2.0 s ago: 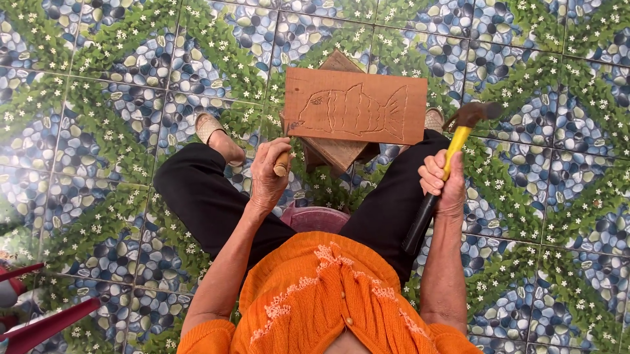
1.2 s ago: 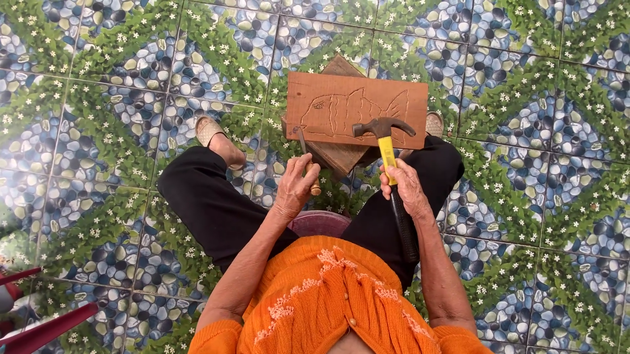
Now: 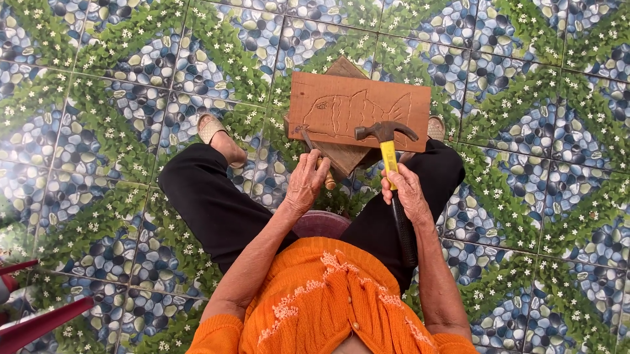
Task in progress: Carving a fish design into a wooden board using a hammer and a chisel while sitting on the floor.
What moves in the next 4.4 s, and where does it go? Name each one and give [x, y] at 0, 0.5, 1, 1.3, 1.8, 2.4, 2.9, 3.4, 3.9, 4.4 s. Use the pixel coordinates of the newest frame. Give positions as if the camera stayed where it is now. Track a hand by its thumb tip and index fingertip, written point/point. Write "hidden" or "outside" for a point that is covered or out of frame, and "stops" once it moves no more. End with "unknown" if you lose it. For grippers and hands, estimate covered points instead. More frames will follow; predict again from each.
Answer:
claw hammer with yellow and black handle: [391, 169] [382, 194] [381, 195] [385, 194] [375, 190] [382, 189] [376, 188] [367, 189] [375, 179] [400, 147]
wooden-handled chisel: [317, 157] [320, 156] [293, 121] [306, 119] [303, 123] [307, 158] [317, 162] [315, 162] [263, 147] [279, 134]
left hand: [321, 168]/[327, 161] [319, 163]/[324, 151] [305, 129]/[302, 122] [315, 131]/[305, 124] [311, 133]/[308, 123] [305, 158]/[316, 153] [315, 172]/[324, 167] [313, 173]/[322, 166] [279, 142]/[277, 146] [295, 131]/[289, 132]
right hand: [388, 172]/[382, 175] [376, 200]/[375, 198] [376, 200]/[372, 201] [381, 198]/[376, 204] [370, 194]/[366, 194] [385, 193]/[375, 188] [378, 193]/[370, 189] [370, 194]/[360, 194] [372, 183]/[365, 181] [389, 144]/[391, 145]

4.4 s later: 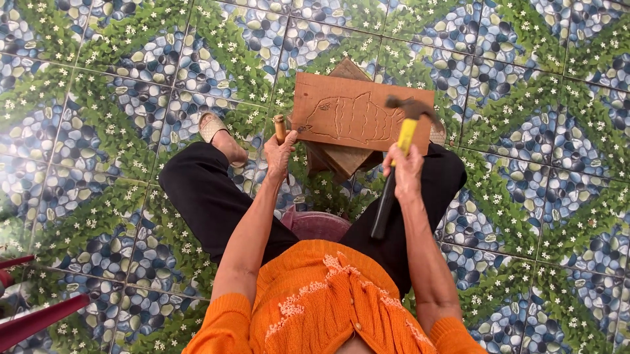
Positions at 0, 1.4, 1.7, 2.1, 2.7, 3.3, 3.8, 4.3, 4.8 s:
claw hammer with yellow and black handle: [402, 149] [492, 169] [446, 142] [427, 135] [438, 137] [381, 155] stops
wooden-handled chisel: [281, 134] [278, 152] [274, 149] [274, 147] [248, 153] [267, 125] [339, 157] [335, 153] [333, 149]
wooden board with carved fish: [363, 114] [395, 117] [362, 114] [351, 115] stops
left hand: [296, 131]/[291, 132] [299, 152]/[295, 139] [291, 149]/[287, 141] [290, 147]/[285, 144] [263, 146]/[262, 148] [283, 130]/[275, 132] [351, 167]/[357, 161] [336, 163]/[350, 151] [333, 162]/[350, 145]
right hand: [390, 146]/[392, 147] [480, 163]/[489, 163] [436, 135]/[444, 135] [419, 128]/[424, 128] [426, 134]/[429, 127] [371, 150]/[373, 153] stops

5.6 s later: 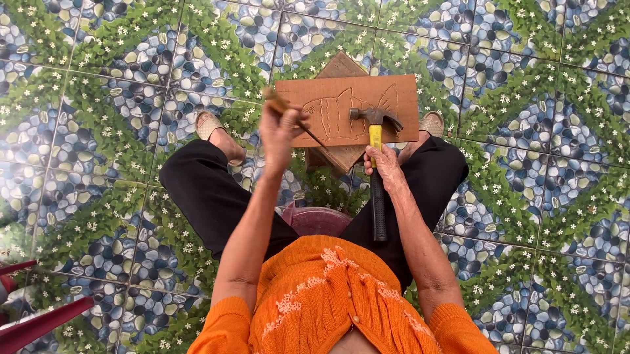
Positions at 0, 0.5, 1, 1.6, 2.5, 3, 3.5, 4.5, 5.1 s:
claw hammer with yellow and black handle: [376, 149] [375, 150] [375, 151] [376, 151] [396, 182] [390, 185] [399, 181] [414, 180] [390, 187]
wooden-handled chisel: [293, 117] [262, 117] [333, 151] [330, 149] [328, 140] stops
left hand: [293, 108]/[287, 101] [255, 108]/[247, 98] [338, 159]/[351, 150] [333, 157]/[349, 146] [328, 148]/[346, 134] [327, 146]/[344, 134] [332, 148]/[347, 136] stops
right hand: [365, 147]/[367, 150] [365, 147]/[366, 150] [364, 147]/[366, 149] [365, 147]/[366, 149] [389, 185]/[390, 183] [381, 185]/[380, 186] [389, 182]/[386, 184] [404, 179]/[400, 182] [381, 188]/[380, 191]

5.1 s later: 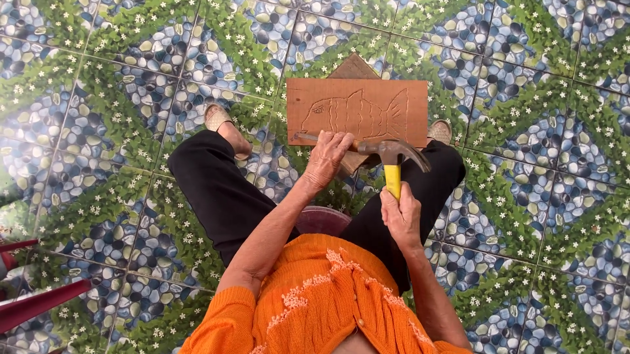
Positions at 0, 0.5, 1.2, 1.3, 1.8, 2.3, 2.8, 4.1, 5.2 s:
claw hammer with yellow and black handle: [394, 190] [400, 186] [389, 186] [396, 184] [399, 184] [411, 188] [409, 189] [410, 185] [389, 165]
right hand: [384, 190]/[383, 193] [392, 185]/[388, 187] [382, 187]/[379, 192] [388, 184]/[385, 188] [393, 183]/[388, 186] [402, 184]/[397, 188] [401, 185]/[397, 187] [401, 183]/[396, 187] [382, 159]/[383, 165]

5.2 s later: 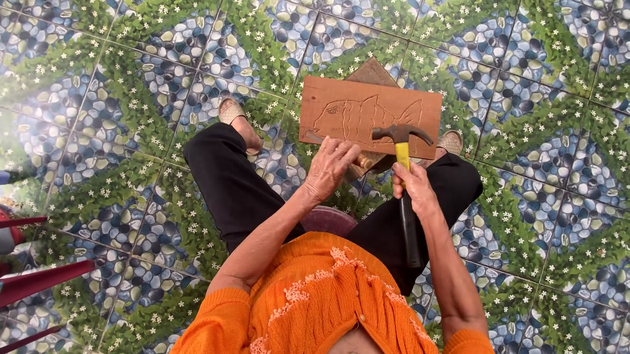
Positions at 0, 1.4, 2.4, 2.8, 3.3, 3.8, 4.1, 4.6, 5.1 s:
wooden-handled chisel: [337, 149] [378, 193] [420, 180] [402, 181] [378, 149] [351, 159] [341, 187] [341, 211] [331, 174]
left hand: [347, 159]/[359, 150] [374, 187]/[395, 179] [298, 137]/[304, 138] [302, 146]/[307, 149] [309, 154]/[313, 158] [310, 154]/[314, 158] [315, 162]/[324, 168] [322, 172]/[325, 173] [308, 153]/[314, 152]
right hand: [394, 164]/[394, 169] [349, 181]/[357, 167] [385, 162]/[389, 161] [372, 165]/[372, 163] [352, 145]/[349, 145] [331, 152]/[328, 148] [327, 172]/[325, 168] [347, 204]/[332, 193] [339, 189]/[333, 167]

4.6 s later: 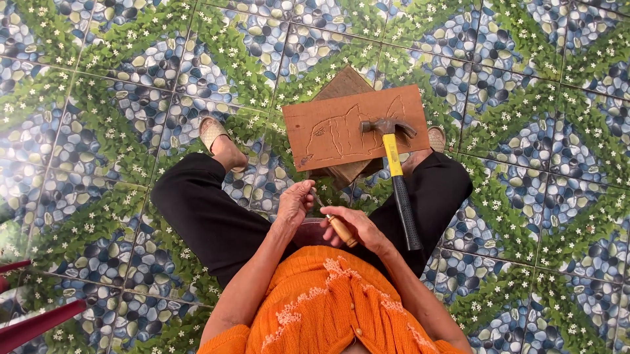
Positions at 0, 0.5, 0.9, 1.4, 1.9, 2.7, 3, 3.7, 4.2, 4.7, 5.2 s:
wooden-handled chisel: [333, 220] [319, 184] [318, 181] [317, 184] [318, 188] [317, 185] [317, 188] [321, 190] [319, 187] stops
left hand: [310, 181]/[313, 182] [294, 165]/[300, 162] [295, 164]/[300, 162] [296, 165]/[301, 162] [297, 165]/[303, 163] [298, 166]/[304, 163] [298, 166]/[304, 163] [295, 164]/[301, 160] stops
right hand: [338, 213]/[322, 203] [328, 198]/[319, 177] [327, 195]/[317, 177] [323, 198]/[314, 179] [323, 200]/[315, 182] [323, 200]/[316, 182] [323, 202]/[316, 184] [326, 202]/[319, 184] [326, 199]/[319, 182] stops

